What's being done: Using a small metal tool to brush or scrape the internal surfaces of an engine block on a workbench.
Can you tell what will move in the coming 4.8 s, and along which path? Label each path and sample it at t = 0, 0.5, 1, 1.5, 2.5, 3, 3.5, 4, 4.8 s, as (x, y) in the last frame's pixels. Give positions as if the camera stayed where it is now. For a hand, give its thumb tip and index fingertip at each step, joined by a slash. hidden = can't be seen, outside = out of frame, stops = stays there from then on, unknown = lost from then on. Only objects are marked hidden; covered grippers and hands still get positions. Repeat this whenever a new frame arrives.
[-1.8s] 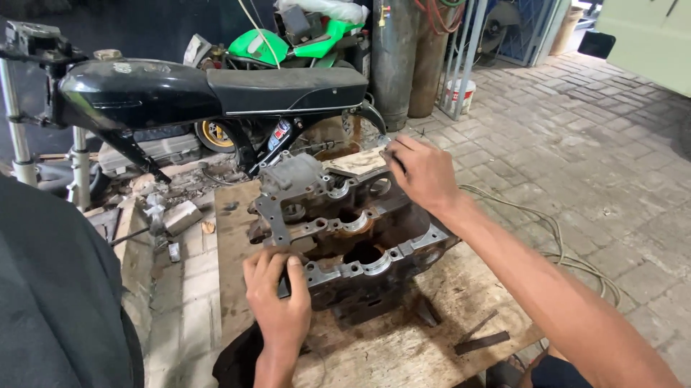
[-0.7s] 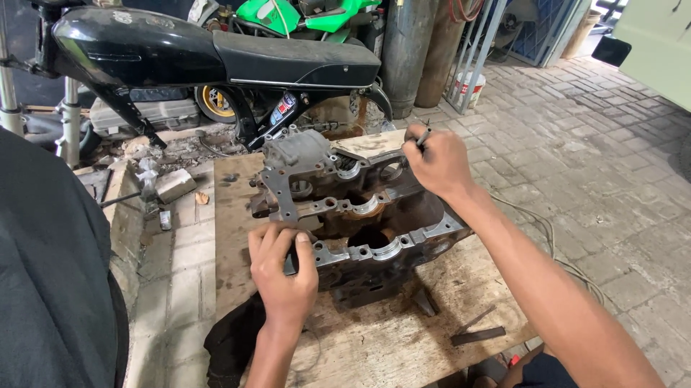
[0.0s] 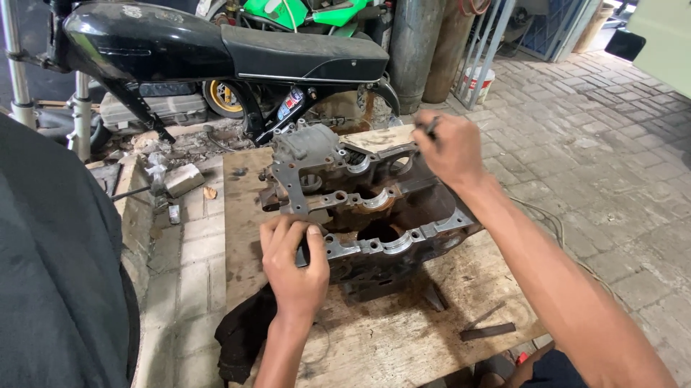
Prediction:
small metal brush tool: (429, 129) (413, 134) (468, 123) (457, 122) (430, 129) (443, 145) (444, 137) (358, 135) (383, 124)
left hand: (307, 228)/(322, 243) (305, 227)/(321, 244) (306, 226)/(320, 243) (310, 228)/(321, 236) (303, 227)/(321, 244) (305, 228)/(323, 242) (302, 232)/(307, 223) (294, 241)/(262, 214) (307, 241)/(275, 225)
right hand: (405, 128)/(413, 130) (402, 137)/(413, 152) (460, 107)/(445, 104) (433, 121)/(430, 121) (415, 132)/(422, 149) (416, 137)/(433, 168) (416, 122)/(409, 133) (329, 139)/(328, 148) (365, 121)/(369, 120)

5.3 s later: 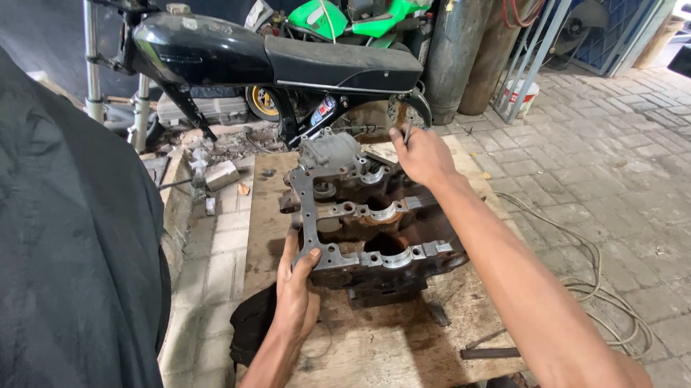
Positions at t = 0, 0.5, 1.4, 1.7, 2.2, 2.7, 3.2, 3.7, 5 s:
small metal brush tool: (407, 137) (407, 137) (418, 149) (412, 144) (409, 137) stops
left hand: (318, 252)/(293, 229) (314, 257)/(292, 235) (312, 282)/(287, 257) (312, 268)/(289, 246) (311, 254)/(290, 237) (316, 246)/(292, 232) (317, 244)/(293, 229) (318, 240)/(291, 229) (323, 242)/(289, 231)
right hand: (391, 131)/(398, 155) (395, 130)/(401, 153) (400, 140)/(425, 178) (396, 135)/(407, 161) (393, 133)/(412, 160) (392, 129)/(414, 153) (392, 130)/(408, 158) (391, 129)/(414, 155) (395, 132)/(397, 156)

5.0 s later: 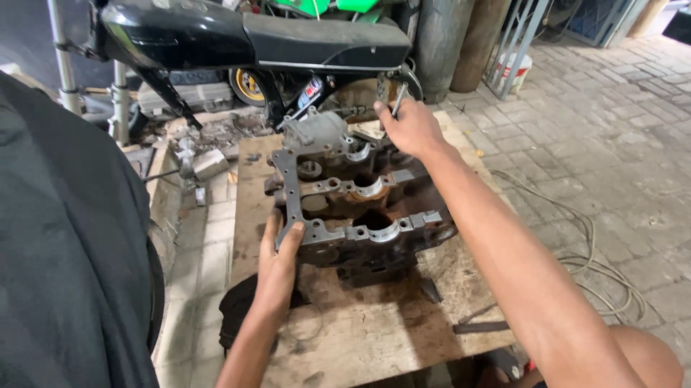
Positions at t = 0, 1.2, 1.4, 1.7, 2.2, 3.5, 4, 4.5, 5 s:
small metal brush tool: (395, 108) (384, 117) (387, 116) (369, 122) (328, 144) (340, 147) (342, 156) (338, 166) (339, 158)
left hand: (306, 222)/(273, 213) (300, 223)/(275, 208) (300, 222)/(275, 209) (298, 220)/(276, 210) (302, 220)/(278, 210) (304, 224)/(278, 213) (304, 226)/(278, 215) (305, 223)/(279, 212) (342, 272)/(290, 257)
right hand: (380, 106)/(382, 132) (368, 116)/(373, 134) (375, 115)/(379, 127) (353, 120)/(361, 136) (302, 157)/(315, 172) (326, 159)/(328, 174) (320, 166)/(338, 180) (321, 175)/(340, 188) (320, 171)/(313, 164)

